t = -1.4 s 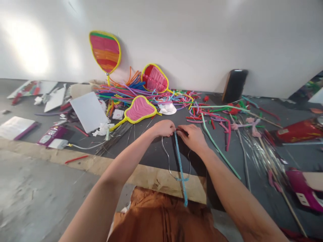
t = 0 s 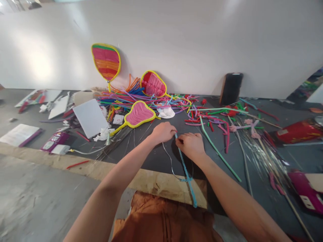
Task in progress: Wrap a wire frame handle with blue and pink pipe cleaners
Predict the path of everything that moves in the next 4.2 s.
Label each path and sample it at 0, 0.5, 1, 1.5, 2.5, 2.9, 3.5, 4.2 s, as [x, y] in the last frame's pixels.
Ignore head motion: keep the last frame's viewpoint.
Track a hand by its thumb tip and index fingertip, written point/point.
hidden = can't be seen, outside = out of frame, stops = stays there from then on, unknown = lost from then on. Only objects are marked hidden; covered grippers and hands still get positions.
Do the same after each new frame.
blue pipe-cleaner-wrapped stick: [185, 169] [186, 166] [187, 165] [185, 162] [173, 140] [162, 138] [153, 138] [150, 139]
bent wire fan frame: [178, 157] [180, 154] [179, 153] [178, 148] stops
left hand: [175, 131]/[176, 132] [177, 130]/[178, 131] [177, 132]/[177, 131] [177, 132]/[178, 131] [187, 160]/[188, 162] [185, 162]/[186, 164] [178, 155]/[180, 158] [178, 156]/[182, 160]
right hand: [179, 138]/[180, 142] [180, 136]/[181, 139] [183, 136]/[183, 138] [196, 199]/[195, 200] [193, 179]/[189, 189] [189, 178]/[186, 188] [187, 176]/[190, 184] [193, 170]/[182, 175]

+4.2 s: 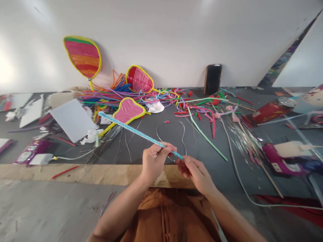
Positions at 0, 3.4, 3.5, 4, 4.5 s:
blue pipe-cleaner-wrapped stick: [141, 134] [122, 158] [124, 156] [124, 156] [123, 160]
scissors with red and yellow handles: hidden [183, 152] [168, 152] [160, 144] [154, 147]
left hand: [170, 146]/[174, 149] [147, 159]/[150, 161] [147, 159]/[150, 161] [149, 158]/[151, 162] [148, 161]/[151, 163]
right hand: [185, 157]/[176, 165] [179, 146]/[175, 141] [166, 146]/[165, 146] [156, 138]/[155, 138] [151, 139]/[152, 142]

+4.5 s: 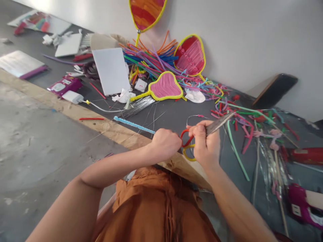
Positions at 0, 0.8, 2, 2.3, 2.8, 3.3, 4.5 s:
blue pipe-cleaner-wrapped stick: [147, 130] [144, 137] [205, 136] [214, 135] [211, 151] [209, 149] [207, 151]
scissors with red and yellow handles: [203, 133] [214, 133] [249, 156] stops
short pink pipe cleaner piece: [200, 116] [200, 116] hidden hidden hidden [205, 110] [209, 111]
left hand: [172, 142]/[173, 145] [171, 143]/[171, 146] [208, 107]/[208, 108] [209, 106]/[209, 106] [200, 114]/[201, 115] [201, 111]/[204, 111] [209, 115]/[207, 110]
right hand: [201, 124]/[199, 127] [213, 124]/[210, 125] [207, 133]/[204, 132] [216, 131]/[213, 133] [213, 144]/[212, 145] [211, 141]/[209, 143] [205, 141]/[202, 141]

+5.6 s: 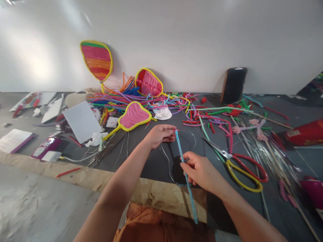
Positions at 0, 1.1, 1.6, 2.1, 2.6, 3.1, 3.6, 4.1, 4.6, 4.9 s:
blue pipe-cleaner-wrapped stick: [186, 175] [180, 173] [180, 172] [182, 149] [175, 146] [174, 144] [171, 150] [171, 175] [171, 180] [172, 179]
bent wire fan frame: [179, 155] [179, 156] [178, 155] [172, 137] [169, 135] [169, 133] [166, 138] [172, 157] stops
short pink pipe cleaner piece: [175, 129] [177, 131] [174, 129] hidden hidden hidden hidden hidden hidden [169, 135]
left hand: [174, 131]/[176, 129] [177, 131]/[177, 131] [176, 130]/[174, 130] [161, 117]/[160, 119] [155, 115]/[154, 116] [153, 116]/[152, 117] [154, 116]/[153, 118] [169, 131]/[168, 132] [168, 135]/[169, 136] [167, 137]/[172, 133]
right hand: [181, 163]/[181, 164] [179, 163]/[177, 159] [195, 146]/[195, 144] [188, 149]/[185, 145] [184, 157]/[181, 153] [183, 153]/[181, 151] [178, 161]/[181, 157] [185, 179]/[184, 168] [171, 185]/[167, 173] [171, 185]/[167, 173]

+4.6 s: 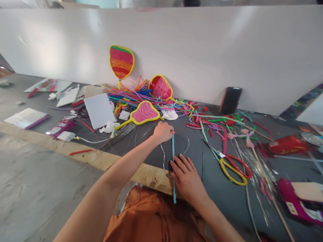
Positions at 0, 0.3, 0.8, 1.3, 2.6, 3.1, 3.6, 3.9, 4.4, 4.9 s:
left hand: [174, 132]/[174, 133] [173, 133]/[177, 131] [170, 132]/[174, 133] [175, 138]/[174, 135] [175, 138]/[174, 132] [176, 143]/[176, 133] [176, 143]/[176, 134] [176, 143]/[176, 135] [172, 141]/[175, 133] [169, 133]/[174, 135]
right hand: [173, 172]/[170, 162] [173, 171]/[170, 162] [174, 162]/[172, 158] [174, 159]/[170, 154] [186, 137]/[185, 139] [187, 138]/[186, 139] [188, 152]/[184, 150] [171, 202]/[169, 189] stops

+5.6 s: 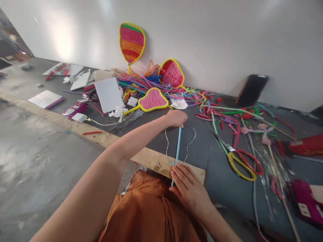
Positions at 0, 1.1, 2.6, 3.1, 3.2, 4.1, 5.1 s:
left hand: [182, 127]/[182, 124] [167, 155]/[177, 149] [183, 129]/[182, 128] [183, 128]/[183, 124] [182, 128]/[185, 120] [178, 117]/[180, 117] [180, 118]/[177, 119]
right hand: [172, 185]/[169, 172] [171, 184]/[169, 171] [183, 185]/[178, 173] [198, 134]/[194, 130] [193, 126]/[188, 124] [186, 120]/[183, 121] [189, 121]/[185, 119]

